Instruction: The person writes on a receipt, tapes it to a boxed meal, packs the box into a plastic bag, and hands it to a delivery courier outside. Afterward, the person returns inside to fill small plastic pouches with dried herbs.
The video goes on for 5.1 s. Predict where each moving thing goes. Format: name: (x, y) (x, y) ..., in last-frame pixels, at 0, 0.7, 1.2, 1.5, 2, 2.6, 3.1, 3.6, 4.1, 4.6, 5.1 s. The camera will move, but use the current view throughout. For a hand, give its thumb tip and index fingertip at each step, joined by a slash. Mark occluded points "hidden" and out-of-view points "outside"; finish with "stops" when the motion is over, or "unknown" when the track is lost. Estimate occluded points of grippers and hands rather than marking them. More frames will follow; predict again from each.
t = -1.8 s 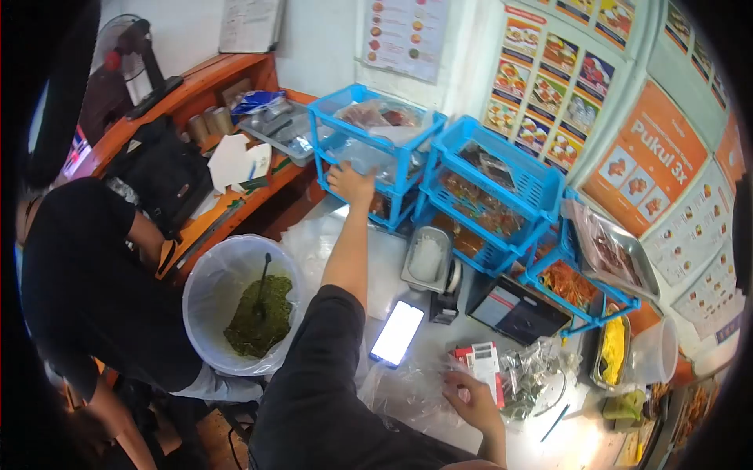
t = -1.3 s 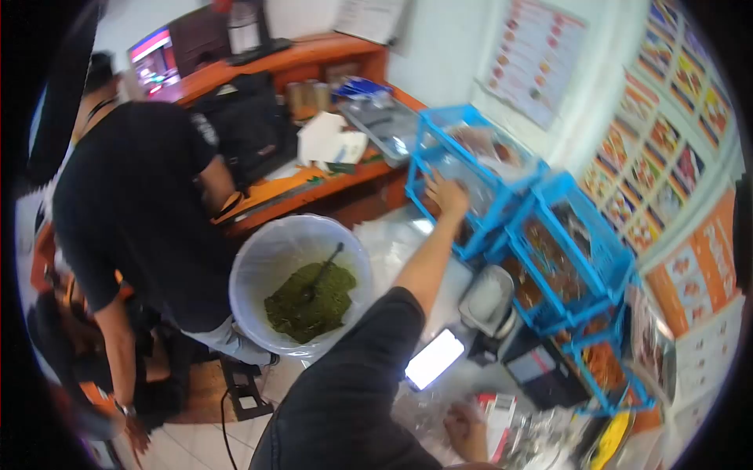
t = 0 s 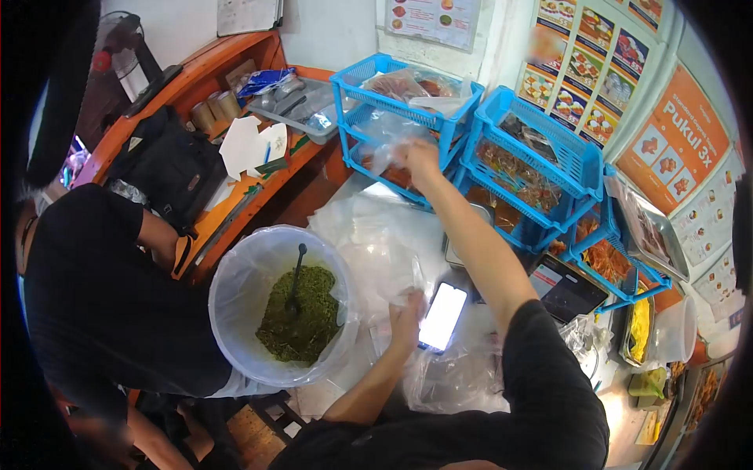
red meal box with receipt: hidden (526, 361) (520, 355) (543, 347) (468, 401) (483, 399) (506, 433) outside (505, 454) (490, 439) (482, 417)
clear plastic carrier bag: (453, 376) (473, 376) (455, 375) (467, 382) (454, 375) (478, 388) (498, 414) (503, 448) outside (453, 406) (443, 385)
left hand: (413, 294)/(418, 297) (478, 397)/(478, 384) (456, 409)/(470, 398) (424, 398)/(428, 386) (405, 383)/(402, 366) (482, 426)/(470, 417) (440, 422)/(437, 416) (411, 456)/(420, 450) outside/(523, 464) (476, 432)/(484, 417) (485, 389)/(477, 377)
right hand: (397, 148)/(397, 143) (545, 340)/(545, 326) (516, 365)/(550, 332) (535, 381)/(566, 326) (475, 419)/(464, 385) (507, 383)/(518, 370) (588, 396)/(588, 395) (606, 414)/(600, 417) outside (425, 372)/(418, 370) (528, 401)/(547, 377)

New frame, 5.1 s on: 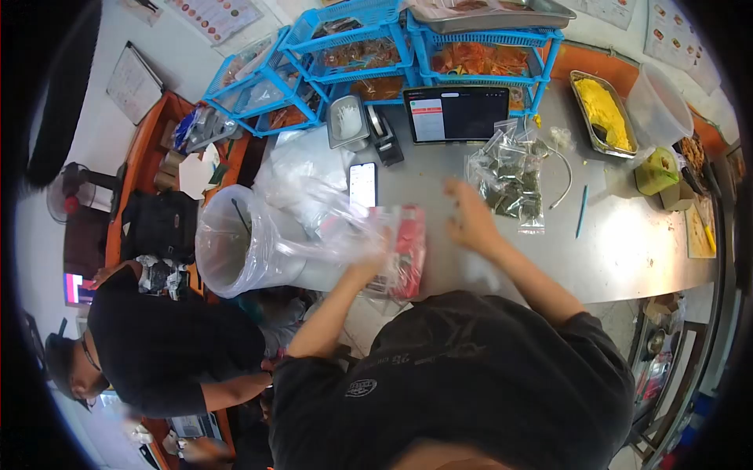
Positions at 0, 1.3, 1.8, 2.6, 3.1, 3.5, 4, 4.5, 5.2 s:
red meal box with receipt: (398, 251) (395, 251) (408, 246) (416, 241) (411, 241) (382, 250) (422, 249) stops
clear plastic carrier bag: (367, 241) (393, 241) (403, 250) (406, 255) (391, 249) (416, 237) (391, 249) stops
left hand: (384, 222)/(385, 219) (394, 252)/(391, 241) (399, 252)/(399, 252) (407, 253)/(407, 246) (395, 242)/(395, 232) (405, 246)/(400, 235) (407, 248)/(411, 245) (407, 248)/(412, 246) (410, 255)/(411, 250)
right hand: (446, 220)/(442, 185) (343, 120)/(341, 120) (338, 119)/(338, 121) (364, 159)/(366, 157) (413, 226)/(405, 222) (414, 244)/(411, 237) (421, 262)/(416, 255) (417, 252)/(418, 253) (421, 252)/(421, 247)

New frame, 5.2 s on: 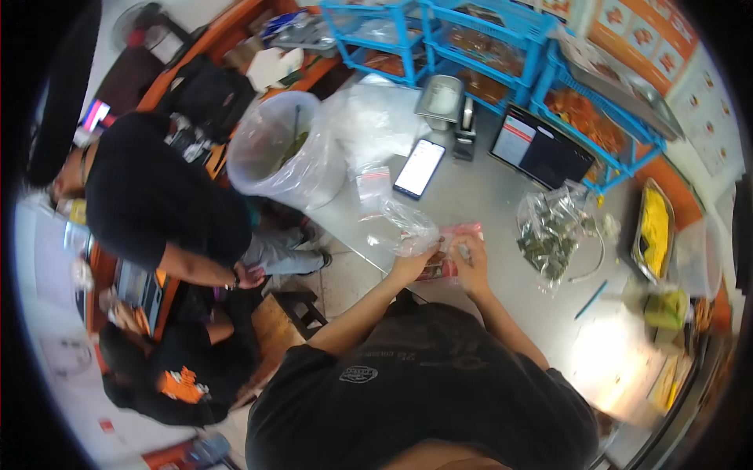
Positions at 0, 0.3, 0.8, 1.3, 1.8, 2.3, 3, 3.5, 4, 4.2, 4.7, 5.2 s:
red meal box with receipt: (449, 250) (429, 282) outside outside outside outside (134, 436) (118, 403) (104, 374) (102, 364) (95, 336) (86, 315)
clear plastic carrier bag: (426, 239) (398, 282) outside outside outside outside (131, 432) (119, 404) (105, 376) (102, 366) (95, 336) (87, 319)
left hand: (437, 248)/(439, 244) (394, 290)/(393, 278) outside outside outside outside (201, 467)/(204, 469) (143, 414)/(145, 414) (150, 414)/(151, 415) (137, 393)/(139, 394) (118, 351)/(119, 351) (116, 335)/(117, 336)
right hand: (449, 251)/(452, 246) (432, 289)/(433, 292) outside outside outside outside/(190, 467) (130, 432)/(132, 431) (117, 403)/(117, 400) (104, 376)/(105, 374) (101, 366)/(103, 363) (93, 336)/(96, 336) (87, 318)/(87, 317)

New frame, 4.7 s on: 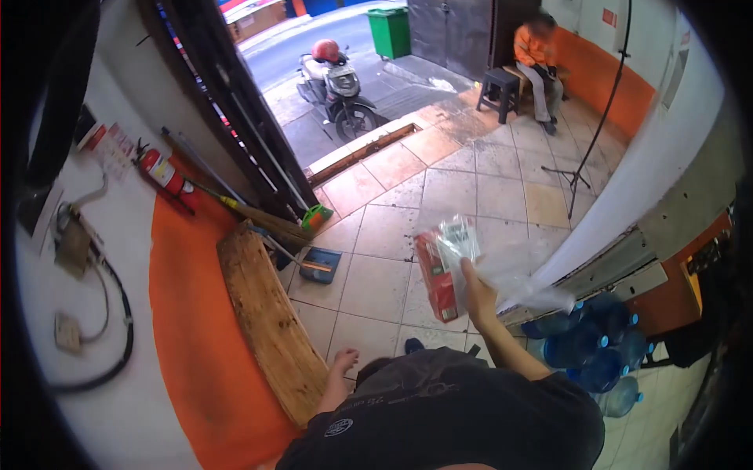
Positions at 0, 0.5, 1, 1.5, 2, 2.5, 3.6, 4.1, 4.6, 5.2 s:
red meal box with receipt: (445, 270) (395, 145) (425, 133) (494, 108) (514, 95) (516, 73) (484, 33) hidden hidden hidden
clear plastic carrier bag: (465, 268) (405, 163) (439, 126) (501, 101) (517, 87) (519, 67) (484, 27) hidden hidden hidden
left hand: (354, 352)/(353, 352) (311, 296)/(310, 297) (355, 211)/(353, 214) (395, 188)/(389, 193) (408, 166)/(402, 172) (426, 141)/(422, 145) (447, 178)/(444, 184) (427, 322)/(430, 327) (484, 333)/(488, 330) (544, 409)/(543, 401)
right hand: (464, 263)/(463, 268) (402, 156)/(420, 156) (448, 114)/(450, 121) (497, 94)/(497, 98) (518, 81)/(514, 83) (521, 65)/(521, 64) (479, 41)/(484, 36) (417, 216)/(417, 213) (330, 339)/(326, 338) (444, 462)/(441, 460)

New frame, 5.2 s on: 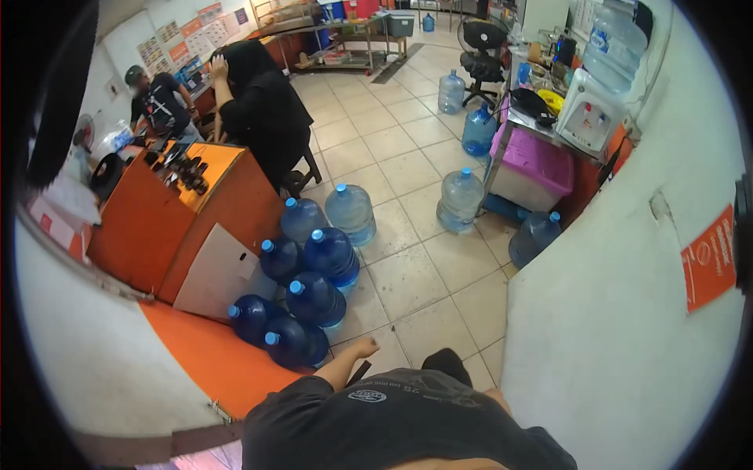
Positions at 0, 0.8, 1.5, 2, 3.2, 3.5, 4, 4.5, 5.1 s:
plastic bucket of dried herbs: hidden hidden (174, 99) (174, 99) (174, 99) (174, 99) (174, 99) (173, 98) (181, 75)
left hand: (381, 348)/(374, 350) (359, 232)/(354, 236) (353, 114)/(349, 121) (319, 111)/(318, 116) (245, 89)/(246, 91) (232, 84)/(233, 86) (193, 87)/(192, 89) (172, 91)/(172, 95) (182, 70)/(179, 70)
right hand: (481, 396)/(481, 399) (453, 147)/(456, 151) (415, 98)/(416, 99) (362, 73)/(364, 74) (285, 76)/(287, 76) (263, 63)/(264, 63) (212, 73)/(210, 72) (199, 83)/(199, 82) (206, 73)/(205, 73)

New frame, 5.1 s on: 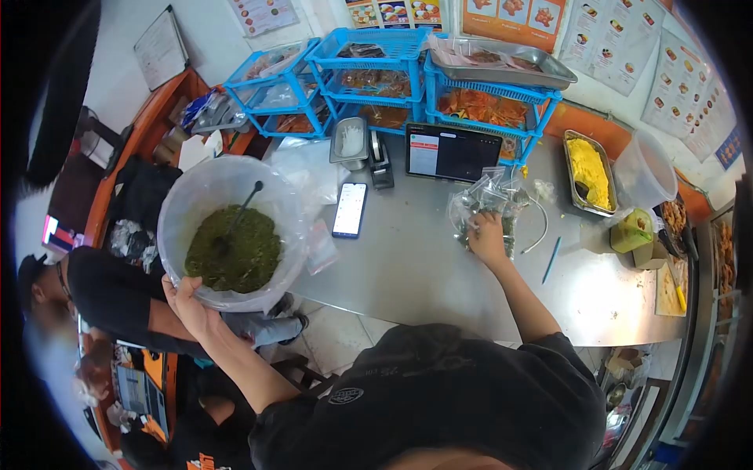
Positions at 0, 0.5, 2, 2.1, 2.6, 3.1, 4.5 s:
plastic bucket of dried herbs: (235, 235) (396, 267) (439, 258) stops
black long-handled spoon: (239, 217) (239, 217) (239, 217) (239, 217) (239, 217) (239, 217) (425, 250)
small clear zip pouch: hidden hidden (418, 270) (433, 277) (432, 289) (448, 284) (345, 297)
left hand: (195, 282)/(180, 273) (346, 309)/(333, 282) (385, 258)/(390, 262) (408, 271)/(415, 277) (439, 307)/(428, 303) (441, 312)/(439, 313) (371, 299)/(332, 275)
right hand: (472, 228)/(473, 219) (461, 182)/(460, 162) (456, 276)/(450, 266) (449, 286)/(442, 277) (458, 296)/(455, 293) (451, 309)/(459, 314) (427, 244)/(428, 238)

